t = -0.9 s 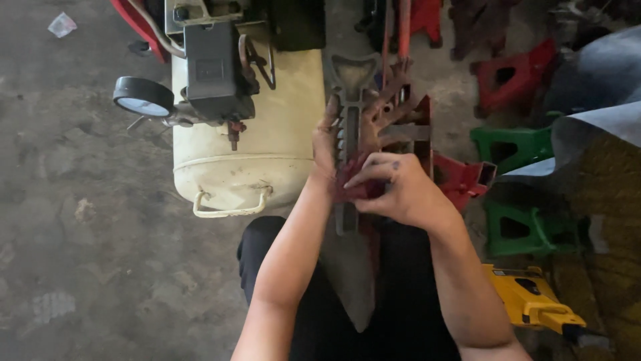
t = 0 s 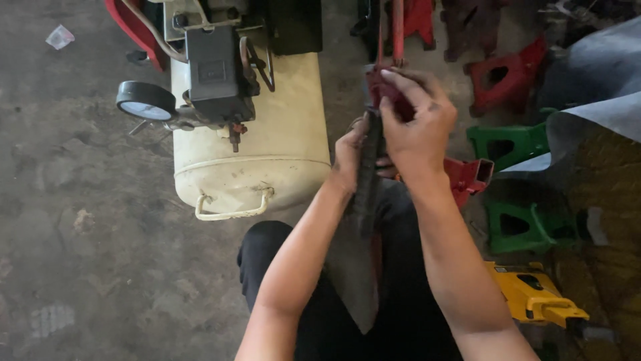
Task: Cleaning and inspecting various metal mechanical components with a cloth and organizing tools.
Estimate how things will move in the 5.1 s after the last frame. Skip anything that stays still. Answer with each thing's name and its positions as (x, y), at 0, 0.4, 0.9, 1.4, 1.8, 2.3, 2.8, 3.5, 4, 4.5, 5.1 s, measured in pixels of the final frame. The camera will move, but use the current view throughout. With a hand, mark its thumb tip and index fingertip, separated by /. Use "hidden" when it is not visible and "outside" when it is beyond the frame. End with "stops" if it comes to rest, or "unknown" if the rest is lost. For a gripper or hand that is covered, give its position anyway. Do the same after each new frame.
left hand: (359, 114)/(386, 132) (361, 108)/(383, 136) (368, 106)/(396, 128) (370, 100)/(392, 126) (372, 107)/(381, 139) (382, 117)/(399, 113) (370, 113)/(376, 152) (353, 118)/(372, 118) (317, 100)/(363, 84) (327, 101)/(367, 98) (332, 105)/(374, 98)
right hand: (387, 97)/(389, 69) (395, 102)/(404, 80) (425, 89)/(437, 76) (416, 98)/(430, 83) (402, 106)/(408, 91) (409, 103)/(420, 87) (415, 101)/(436, 84) (375, 130)/(379, 106) (349, 174)/(351, 147) (361, 148)/(363, 125) (358, 157)/(360, 138)

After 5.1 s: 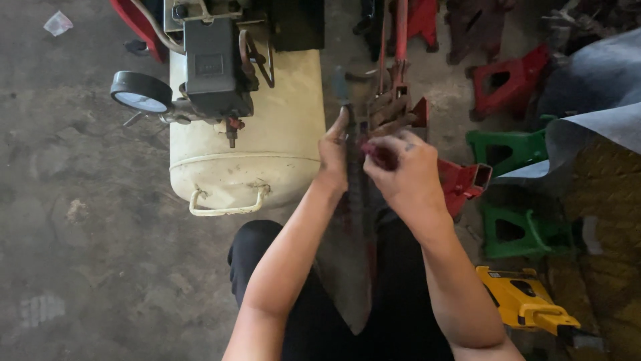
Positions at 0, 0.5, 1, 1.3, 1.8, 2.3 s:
left hand: (344, 105)/(386, 101) (313, 98)/(358, 81) (292, 99)/(324, 89) (306, 102)/(326, 118) (306, 104)/(330, 129) (319, 109)/(344, 122)
right hand: (368, 159)/(372, 139) (360, 203)/(358, 183) (365, 217)/(360, 198) (370, 224)/(365, 208) (356, 203)/(353, 179) (357, 206)/(351, 181)

